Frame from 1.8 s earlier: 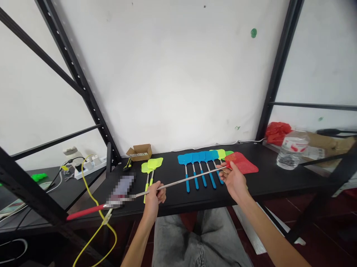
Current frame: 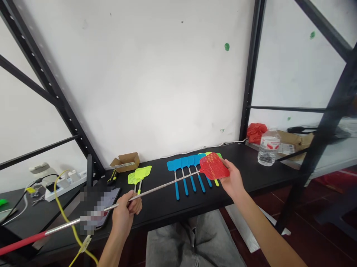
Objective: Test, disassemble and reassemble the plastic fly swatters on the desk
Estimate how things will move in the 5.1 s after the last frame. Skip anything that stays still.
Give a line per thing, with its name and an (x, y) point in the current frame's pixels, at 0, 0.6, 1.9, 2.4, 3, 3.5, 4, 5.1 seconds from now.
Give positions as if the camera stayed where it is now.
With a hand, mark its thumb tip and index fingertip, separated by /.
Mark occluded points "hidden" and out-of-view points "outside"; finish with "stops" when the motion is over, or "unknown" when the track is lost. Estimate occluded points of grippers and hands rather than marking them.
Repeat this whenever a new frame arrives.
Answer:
red telescopic fly swatter: (139, 196) (129, 199) (122, 203) (124, 205) (125, 206) (132, 208) (149, 195) (150, 196)
left hand: (134, 190)/(130, 211) (127, 191)/(123, 211) (129, 192)/(125, 211) (137, 191)/(134, 210) (141, 191)/(138, 211) (148, 193)/(145, 212) (134, 190)/(135, 211) (134, 193)/(133, 211)
right hand: (224, 160)/(221, 159) (210, 167)/(207, 167) (209, 167)/(206, 166) (203, 171)/(199, 169) (199, 174)/(196, 173) (197, 175)/(193, 174) (208, 168)/(204, 167) (210, 167)/(207, 166)

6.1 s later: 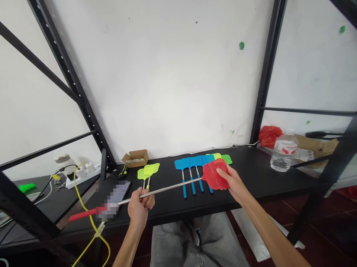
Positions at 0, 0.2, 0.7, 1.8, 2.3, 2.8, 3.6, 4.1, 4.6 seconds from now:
red telescopic fly swatter: (158, 191) (158, 191) (162, 187) (161, 197) (163, 199) (162, 200) (172, 192) (186, 189) (185, 190)
left hand: (143, 187)/(142, 205) (143, 187)/(142, 204) (144, 186)/(143, 204) (154, 188)/(150, 206) (163, 188)/(159, 206) (162, 189)/(159, 207) (138, 184)/(142, 204) (136, 187)/(141, 205) (141, 190)/(141, 206)
right hand: (218, 168)/(214, 167) (217, 169)/(214, 166) (226, 164)/(221, 165) (212, 182)/(205, 180) (204, 186)/(198, 183) (202, 187)/(196, 185) (211, 181)/(205, 177) (225, 177)/(220, 173) (224, 176)/(218, 174)

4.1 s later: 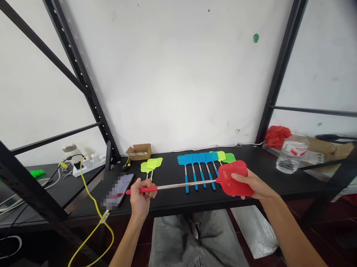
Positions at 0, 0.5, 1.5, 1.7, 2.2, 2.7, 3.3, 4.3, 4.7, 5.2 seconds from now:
left hand: (141, 179)/(145, 196) (146, 182)/(145, 197) (143, 183)/(143, 200) (143, 183)/(142, 200) (143, 183)/(143, 200) (156, 186)/(155, 202) (156, 181)/(158, 193) (173, 190)/(177, 192) (173, 191)/(177, 195) (171, 192)/(173, 190)
right hand: (230, 174)/(224, 170) (229, 173)/(222, 171) (226, 173)/(220, 173) (226, 173)/(219, 173) (225, 174)/(218, 173) (214, 178)/(208, 178) (212, 176)/(206, 176) (219, 167)/(208, 164) (218, 170)/(208, 165) (213, 172)/(205, 168)

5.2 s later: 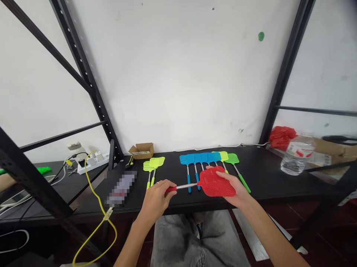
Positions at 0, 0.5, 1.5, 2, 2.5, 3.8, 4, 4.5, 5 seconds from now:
red telescopic fly swatter: (195, 185) (193, 186) (194, 184) (188, 178) (191, 179) (171, 176) (171, 174) (172, 176) (176, 174)
left hand: (174, 191)/(176, 190) (174, 189)/(176, 193) (176, 190)/(177, 190) (175, 187)/(175, 196) (181, 194)/(177, 195) (171, 188)/(169, 177) (176, 191)/(173, 176) (173, 198)/(175, 193) (180, 200)/(181, 188)

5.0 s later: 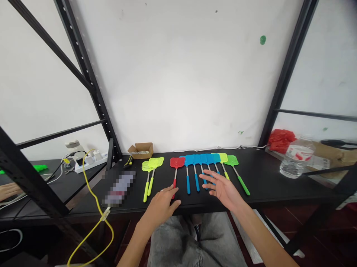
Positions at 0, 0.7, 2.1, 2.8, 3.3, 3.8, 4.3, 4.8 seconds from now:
neon yellow telescopic fly swatter: (153, 173) (153, 173) (195, 177) (194, 189) (192, 192) (191, 195) (192, 198) (194, 200)
left hand: (179, 202)/(180, 189) (165, 192)/(161, 181) (181, 195)/(189, 186) (193, 196)/(191, 207) (192, 195)/(192, 211) (193, 197)/(191, 208) (195, 194)/(194, 210) (196, 199)/(187, 212)
right hand: (212, 173)/(205, 171) (212, 174)/(204, 172) (202, 178)/(196, 177) (194, 187)/(190, 189) (193, 189)/(190, 193) (192, 190)/(194, 196) (194, 188)/(194, 194) (198, 185)/(197, 190)

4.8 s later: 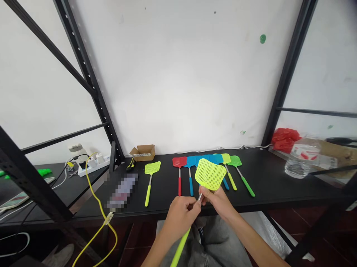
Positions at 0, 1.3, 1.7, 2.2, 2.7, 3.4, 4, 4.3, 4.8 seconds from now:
neon yellow telescopic fly swatter: (197, 202) (199, 194) (200, 193) (200, 191) (197, 191) (199, 191) (209, 194) (212, 199) (221, 207)
left hand: (200, 201)/(190, 215) (197, 200)/(198, 208) (198, 197)/(198, 207) (198, 196)/(196, 208) (194, 195)/(191, 210) (197, 196)/(198, 206) (210, 200)/(209, 213) (212, 207)/(212, 221) (216, 229)/(218, 245)
right hand: (201, 187)/(200, 192) (204, 183)/(200, 189) (199, 188)/(194, 196) (200, 186)/(194, 196) (217, 173)/(210, 174) (202, 183)/(196, 189) (215, 174)/(210, 184) (217, 172)/(215, 182) (226, 167)/(225, 175)

